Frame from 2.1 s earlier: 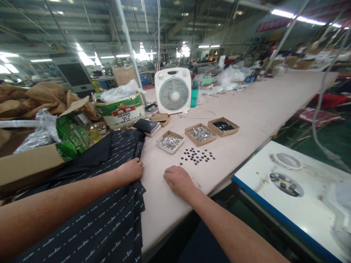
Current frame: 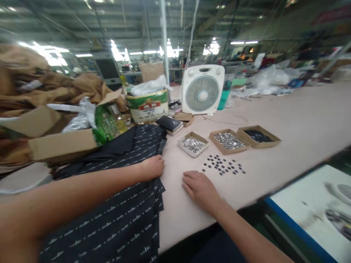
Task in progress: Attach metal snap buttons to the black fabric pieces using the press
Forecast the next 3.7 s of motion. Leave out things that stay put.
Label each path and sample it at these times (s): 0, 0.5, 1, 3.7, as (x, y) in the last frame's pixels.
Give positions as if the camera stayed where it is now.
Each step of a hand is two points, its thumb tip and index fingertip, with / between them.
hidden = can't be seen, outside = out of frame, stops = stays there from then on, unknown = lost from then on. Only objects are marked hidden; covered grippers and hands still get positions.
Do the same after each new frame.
black printed fabric piece: (115, 208) (115, 208) (115, 208) (151, 185)
stack of black printed fabric: (118, 201) (118, 201) (118, 201) (128, 226)
left hand: (158, 172)/(156, 173) (149, 174)/(154, 169) (157, 166)/(156, 162) (157, 133)/(160, 128)

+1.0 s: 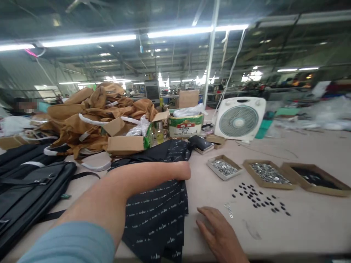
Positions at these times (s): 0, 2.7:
black printed fabric piece: (156, 201) (188, 188)
stack of black printed fabric: (156, 201) (166, 214)
left hand: (187, 179)/(186, 175) (195, 149)/(196, 146)
right hand: (201, 220)/(198, 210) (205, 201)/(208, 189)

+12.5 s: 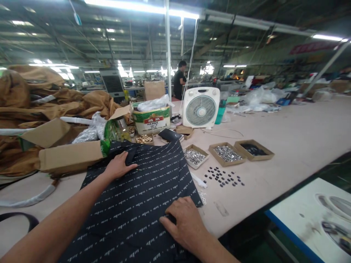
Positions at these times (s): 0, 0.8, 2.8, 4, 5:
black printed fabric piece: (137, 201) (130, 195) (181, 252) outside hidden
left hand: (135, 165)/(127, 154) (117, 149)/(117, 153) unknown
right hand: (162, 220)/(167, 219) (162, 180)/(167, 159) (218, 184)/(207, 176) unknown

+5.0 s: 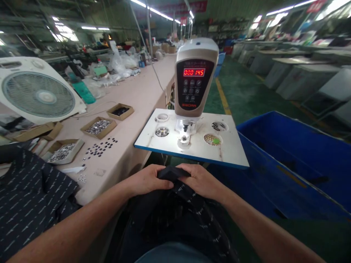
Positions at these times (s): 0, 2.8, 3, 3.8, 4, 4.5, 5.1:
black printed fabric piece: (175, 201) hidden (145, 179) (167, 198) (166, 202) (165, 205) (166, 211)
small snap button: hidden (113, 141) (132, 161) hidden hidden hidden (168, 226)
right hand: (178, 176)/(172, 176) (116, 143)/(115, 145) (131, 161)/(133, 161) (177, 217)/(177, 208) (175, 221)/(174, 208) (173, 228)/(171, 211) (175, 231)/(165, 219)

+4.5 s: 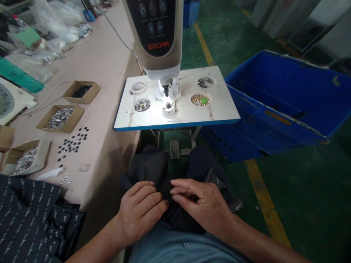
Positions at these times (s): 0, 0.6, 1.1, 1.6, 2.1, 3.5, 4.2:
black printed fabric piece: (162, 179) (164, 185) (169, 203) (167, 192) (165, 195) (168, 193) (169, 191)
small snap button: hidden (168, 197) hidden hidden hidden hidden (176, 203)
left hand: (162, 207)/(168, 205) (155, 203)/(167, 203) (160, 200)/(162, 202) (168, 201)/(163, 201) (169, 197)/(162, 201) (170, 203)/(166, 202) (170, 202)/(163, 201)
right hand: (175, 197)/(169, 183) (177, 199)/(164, 192) (174, 211)/(162, 189) (176, 195)/(165, 180) (174, 194)/(165, 183) (176, 197)/(167, 180) (175, 198)/(166, 181)

